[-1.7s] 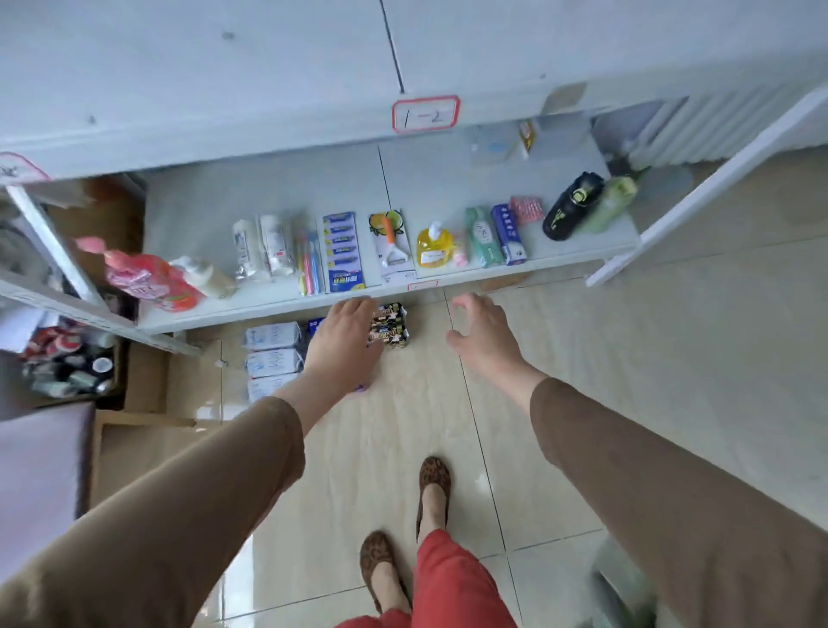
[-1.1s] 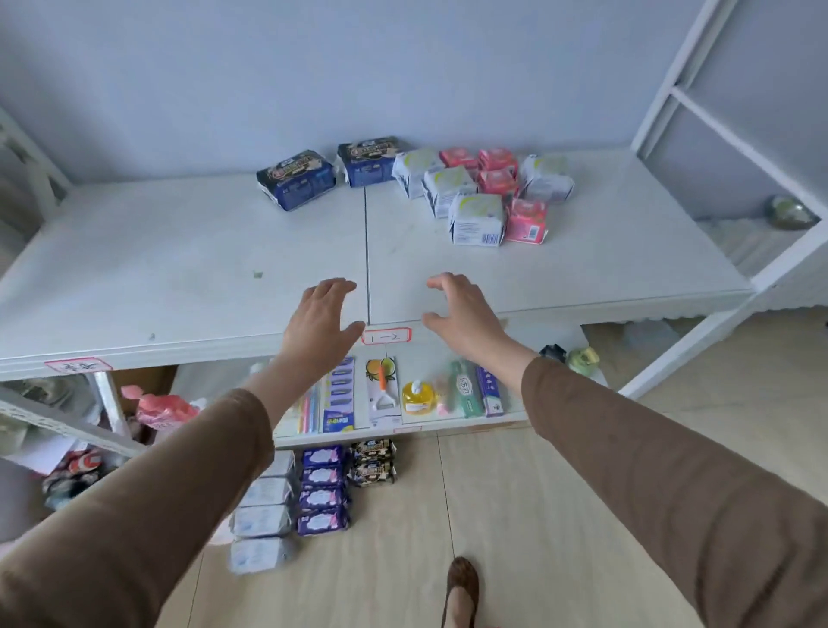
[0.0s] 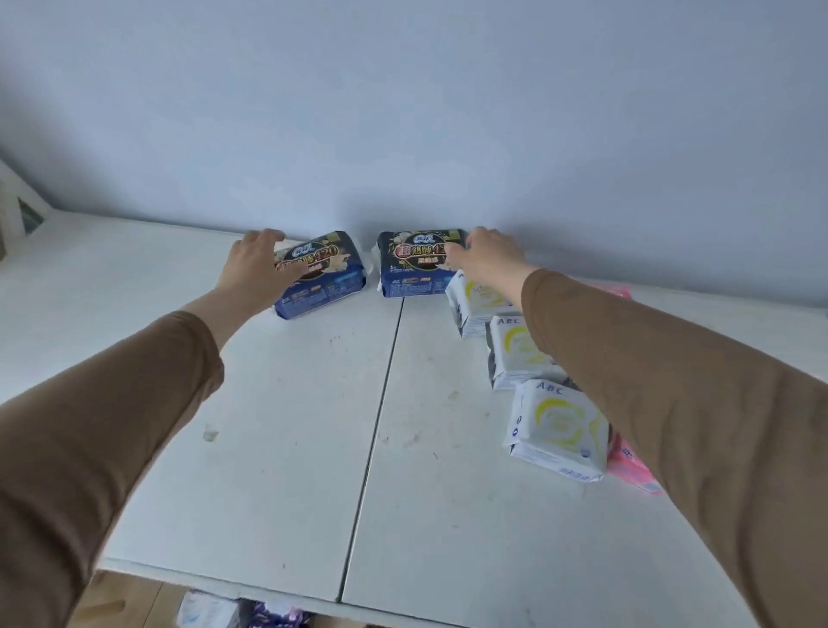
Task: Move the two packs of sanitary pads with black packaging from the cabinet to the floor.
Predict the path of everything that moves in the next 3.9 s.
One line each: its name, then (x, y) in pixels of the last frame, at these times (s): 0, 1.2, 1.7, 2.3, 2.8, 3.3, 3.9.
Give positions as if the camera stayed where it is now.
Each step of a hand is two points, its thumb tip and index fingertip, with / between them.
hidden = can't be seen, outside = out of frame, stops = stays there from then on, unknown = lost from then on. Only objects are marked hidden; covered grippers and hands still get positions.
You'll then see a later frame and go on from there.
black sanitary pad pack: (318, 272) (196, 482) outside outside outside (340, 627) outside
black sanitary pad pack: (419, 262) (330, 541) outside outside outside outside outside
left hand: (303, 266)/(279, 238) (170, 484)/(178, 435) outside outside outside/(334, 616) outside/(321, 605) outside
right hand: (450, 245)/(472, 256) (380, 511)/(406, 448) outside outside outside outside outside

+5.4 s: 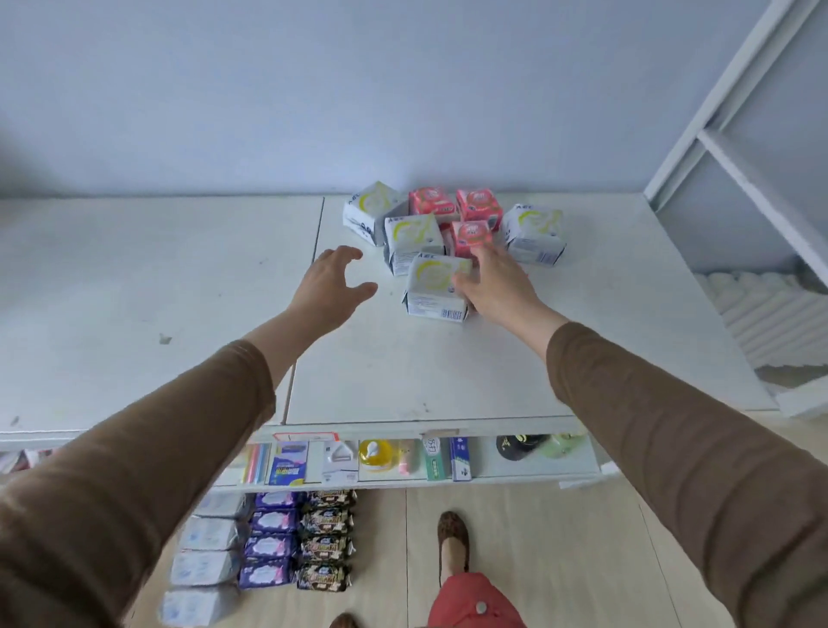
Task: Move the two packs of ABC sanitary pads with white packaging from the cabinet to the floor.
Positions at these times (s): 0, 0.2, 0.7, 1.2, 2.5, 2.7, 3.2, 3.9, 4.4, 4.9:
small white ABC pad pack: (373, 211) (373, 211) (377, 215) (351, 237) (358, 588) (370, 562) (385, 502) (378, 492) stops
small white ABC pad pack: (437, 286) (437, 286) (426, 297) (387, 327) outside (400, 627) (390, 549) (378, 516) stops
left hand: (372, 285)/(358, 256) (377, 239)/(350, 218) (397, 217)/(357, 208) (358, 245)/(332, 222) (356, 613)/(344, 569) (366, 580)/(360, 543) (374, 515)/(376, 492) (355, 502)/(365, 478) (360, 565)/(367, 538) (398, 594)/(399, 546)
right hand: (453, 276)/(471, 262) (436, 287)/(463, 260) (431, 324)/(448, 274) (405, 359)/(408, 309) outside outside/(416, 612) (399, 565)/(406, 543) (389, 528)/(393, 506) (413, 574)/(416, 549) (452, 607)/(452, 561)

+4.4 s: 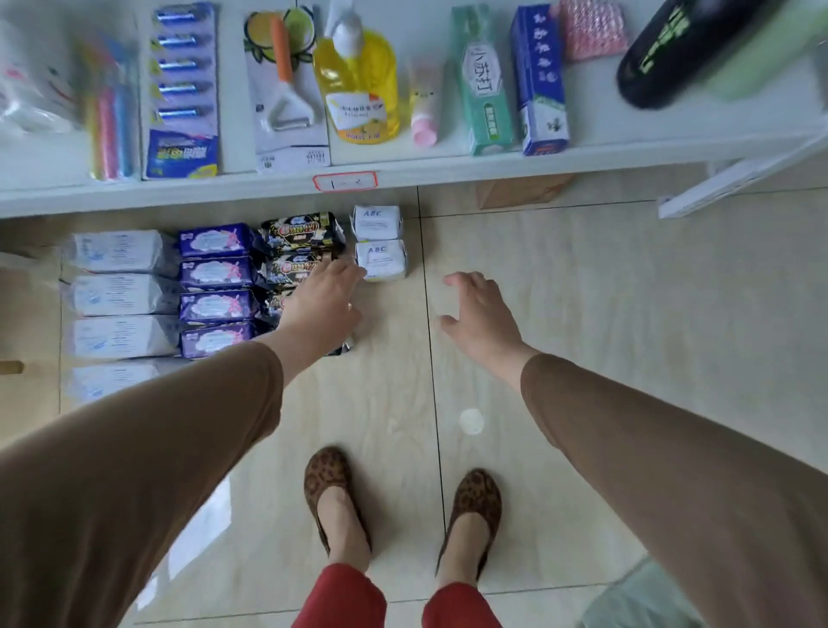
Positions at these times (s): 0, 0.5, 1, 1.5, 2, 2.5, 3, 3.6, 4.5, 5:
small white ABC pad pack: hidden hidden hidden hidden hidden hidden hidden (306, 328) (387, 296) (382, 291)
small white ABC pad pack: hidden hidden hidden hidden hidden hidden hidden (711, 409) (395, 346) (385, 330)

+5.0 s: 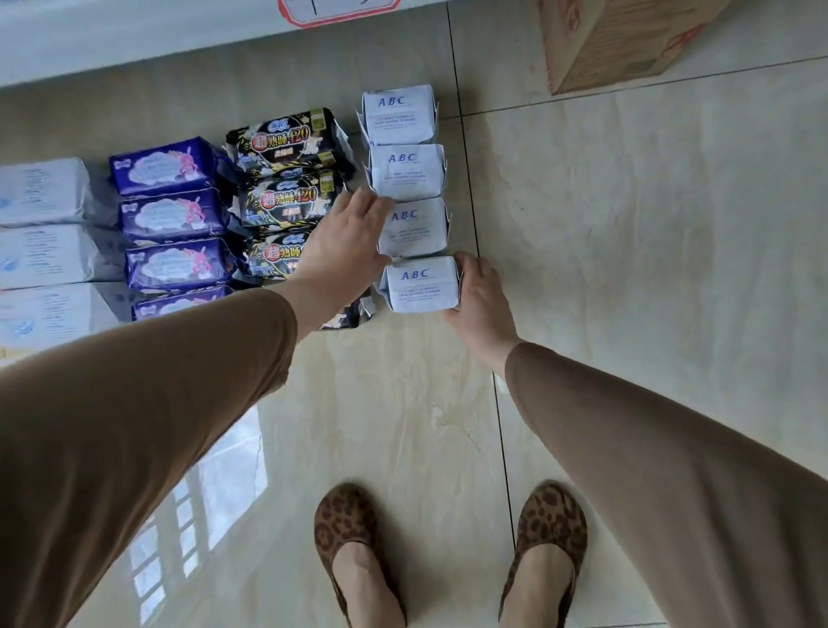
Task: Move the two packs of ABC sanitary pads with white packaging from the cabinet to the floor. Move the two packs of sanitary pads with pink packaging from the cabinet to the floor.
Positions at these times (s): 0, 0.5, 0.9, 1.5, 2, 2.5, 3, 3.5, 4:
left hand: (391, 256)/(387, 198) (385, 325)/(372, 227) unknown
right hand: (453, 303)/(453, 268) (629, 332)/(618, 264) unknown

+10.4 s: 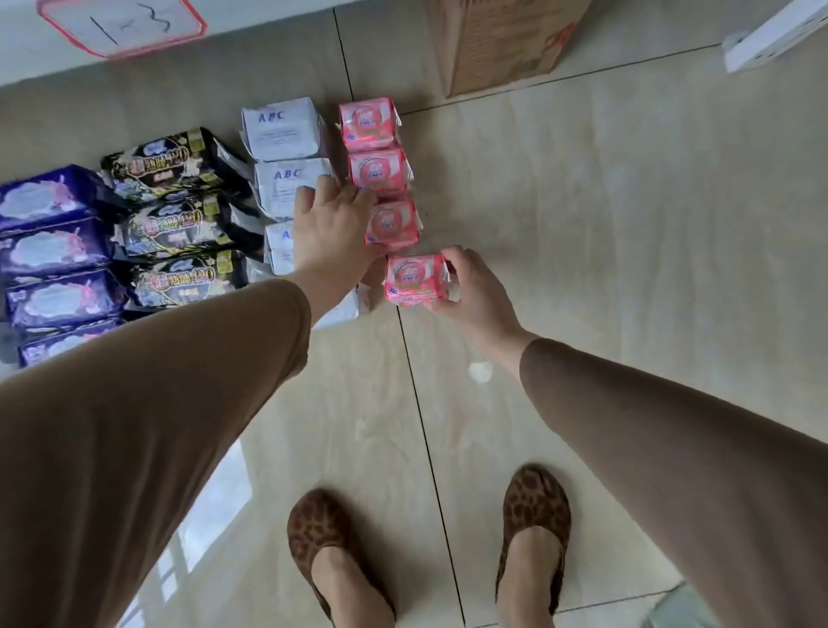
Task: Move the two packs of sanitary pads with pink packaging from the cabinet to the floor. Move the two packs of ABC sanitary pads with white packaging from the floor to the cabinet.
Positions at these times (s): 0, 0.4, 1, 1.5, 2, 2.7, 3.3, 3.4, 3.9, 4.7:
pink sanitary pad pack: (417, 278) (402, 267) stops
left hand: (386, 248)/(363, 206) (356, 239)/(359, 196) (251, 402)/(242, 341) outside outside outside outside outside unknown
right hand: (431, 302)/(438, 269) (416, 285)/(420, 241) (382, 353)/(371, 298) outside outside outside outside outside unknown

